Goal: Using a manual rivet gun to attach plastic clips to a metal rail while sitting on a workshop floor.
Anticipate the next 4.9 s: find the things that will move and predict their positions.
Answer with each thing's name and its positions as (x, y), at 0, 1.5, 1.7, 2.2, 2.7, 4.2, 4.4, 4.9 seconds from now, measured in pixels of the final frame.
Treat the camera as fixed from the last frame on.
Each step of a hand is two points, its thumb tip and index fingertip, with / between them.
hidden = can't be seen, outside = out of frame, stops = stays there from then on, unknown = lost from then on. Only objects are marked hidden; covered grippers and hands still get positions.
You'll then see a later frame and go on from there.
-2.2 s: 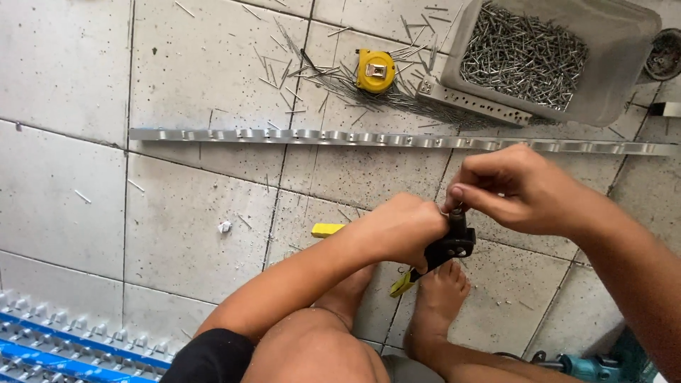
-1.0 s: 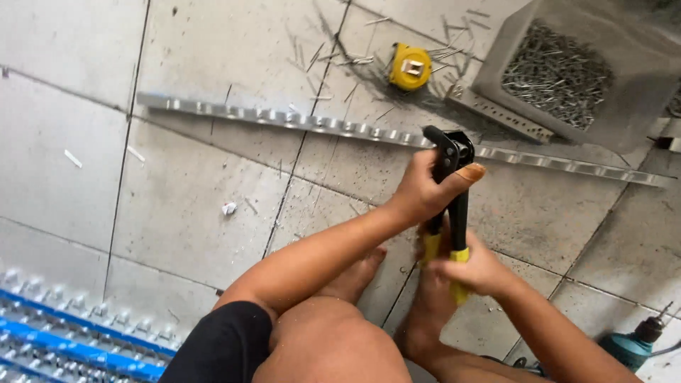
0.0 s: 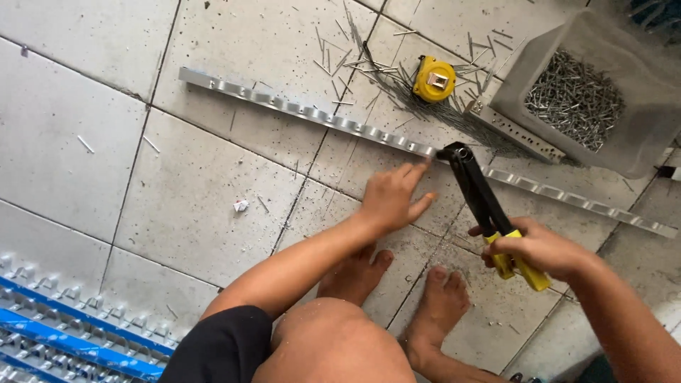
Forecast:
black rivet gun with yellow grips: (486, 210) (472, 204) (476, 213) (474, 205) (476, 209) (459, 251) (460, 254) (460, 244)
silver blind rivet: hidden hidden hidden hidden hidden (533, 161) (491, 213) (468, 197)
left hand: (434, 192)/(427, 158) (450, 151)/(477, 180) (455, 153)/(476, 183) (461, 149)/(486, 156) (469, 155)/(488, 157) (438, 265)/(445, 237) (437, 264)/(445, 240) (443, 262)/(446, 229)
right hand: (490, 250)/(474, 237) (461, 258)/(469, 245) (478, 279)/(489, 242) (465, 251)/(472, 250) (464, 250)/(470, 250) (538, 161)/(534, 161) (506, 220)/(496, 207) (513, 229)/(502, 217)

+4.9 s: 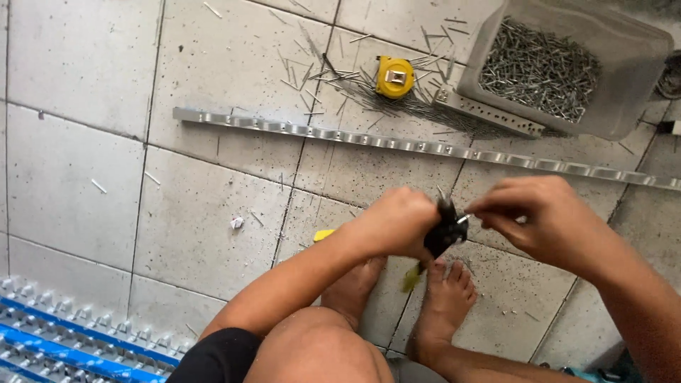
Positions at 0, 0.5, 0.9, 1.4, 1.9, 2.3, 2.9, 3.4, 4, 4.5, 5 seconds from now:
black rivet gun with yellow grips: (438, 240) (433, 210) (437, 203) (442, 194) (447, 183) (442, 182) (448, 197) (439, 197) (436, 194) (446, 196) (426, 227)
long metal rail with clips: (430, 148) (430, 148) (430, 148) (430, 148) (432, 153) (447, 146) (449, 152) (445, 154) stops
left hand: (425, 260)/(424, 228) (455, 195)/(445, 196) (443, 165)/(436, 175) (401, 183)/(394, 159) (387, 177)/(388, 143) (419, 134)/(456, 158) (414, 140)/(445, 171) (399, 144)/(437, 173) (401, 142)/(438, 170) (456, 187)/(443, 170) (422, 265)/(397, 222)
right hand: (482, 219)/(470, 209) (467, 226)/(477, 195) (446, 258)/(443, 229) (452, 248)/(450, 224) (461, 224)/(469, 214) (441, 226)/(452, 226) (445, 252)/(468, 218) (444, 255)/(455, 241) (435, 249)/(447, 234) (473, 269)/(482, 263) (476, 196)/(474, 192)

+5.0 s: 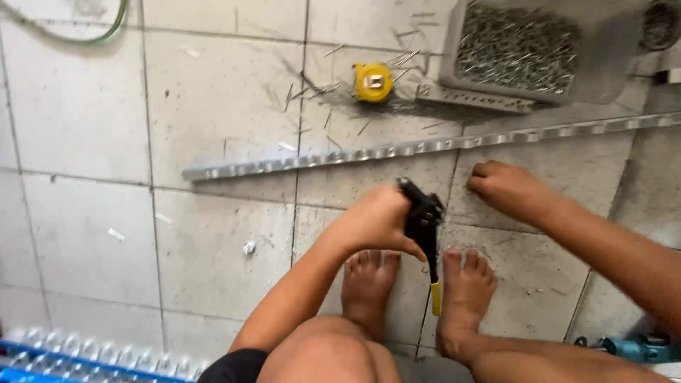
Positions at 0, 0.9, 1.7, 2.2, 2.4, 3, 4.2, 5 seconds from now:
black rivet gun with yellow grips: (425, 230) (427, 233) (415, 198) (426, 189) (432, 181) (433, 187) (430, 183) (389, 214)
long metal rail with clips: (447, 144) (447, 144) (447, 144) (449, 148) (448, 138) (459, 136) (466, 133) (450, 132)
left hand: (425, 269)/(396, 229) (433, 276)/(412, 233) (392, 164)/(414, 177) (402, 164)/(405, 171) (397, 157)/(422, 160) (398, 137)/(424, 154) (397, 155)/(424, 165) (399, 247)/(390, 208)
right hand: (479, 188)/(476, 185) (458, 223)/(432, 172) (448, 248)/(446, 231) (466, 233)/(463, 227) (458, 228)/(472, 218) (433, 235)/(452, 220) (448, 229)/(452, 226) (468, 63)/(458, 42)

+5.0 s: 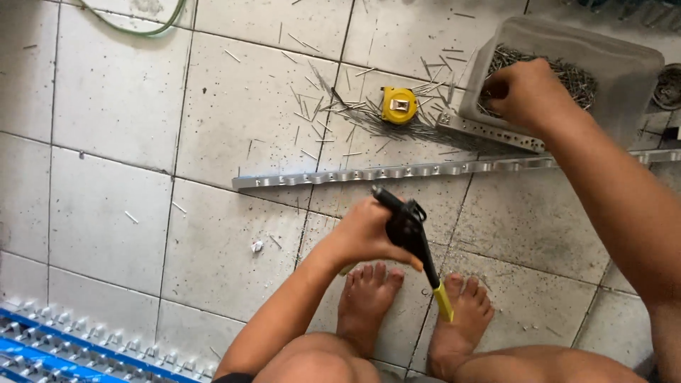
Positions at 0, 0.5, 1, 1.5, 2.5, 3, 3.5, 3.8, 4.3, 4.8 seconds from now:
black rivet gun with yellow grips: (411, 236) (420, 245) (435, 259) (436, 262) (428, 216) (427, 208) (431, 211) (433, 228) (433, 216) (406, 196)
long metal rail with clips: (473, 166) (473, 166) (473, 166) (473, 166) (466, 175) (487, 171) (495, 170) (489, 174) (500, 169) (478, 169)
silver blind rivet: hidden (488, 92) (435, 218) (435, 210) hidden hidden hidden hidden hidden hidden
left hand: (417, 269)/(411, 230) (426, 276)/(414, 244) (417, 280)/(419, 251) (429, 280)/(426, 252) (405, 175)/(421, 190) (392, 175)/(422, 189) (397, 181)/(423, 194) (399, 182)/(426, 196) (411, 177)/(434, 194) (413, 218)/(403, 181)
right hand: (496, 109)/(488, 89) (501, 97)/(494, 87) (440, 215)/(446, 210) (452, 231)/(441, 215) (450, 269)/(453, 257) (441, 263)/(449, 253) (434, 266)/(447, 255) (450, 287)/(462, 257) (445, 264)/(453, 256) (508, 115)/(504, 108)

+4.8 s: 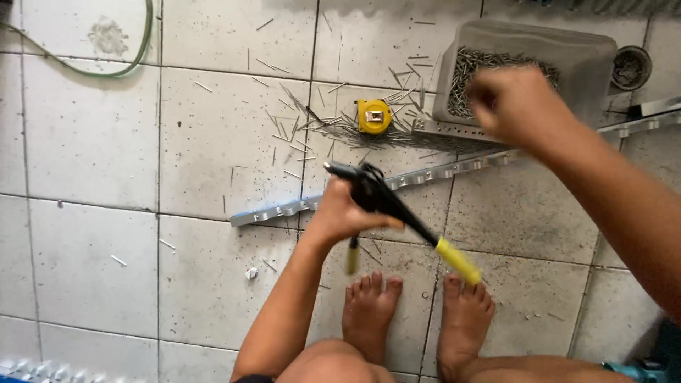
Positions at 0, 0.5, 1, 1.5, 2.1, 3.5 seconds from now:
black rivet gun with yellow grips: (388, 207) (413, 240) (420, 256) (392, 236) (397, 219) (406, 205)
silver blind rivet: hidden (466, 94) (408, 213) hidden hidden hidden
left hand: (398, 229)/(383, 193) (410, 269)/(398, 237) (404, 279)/(403, 250) (384, 189)/(388, 207) (362, 178)/(385, 194) (360, 167)/(398, 183)
right hand: (475, 115)/(470, 109) (472, 113)/(463, 95) (413, 213)/(389, 193) (392, 288)/(396, 271) (413, 268)/(425, 243) (428, 256)/(436, 238)

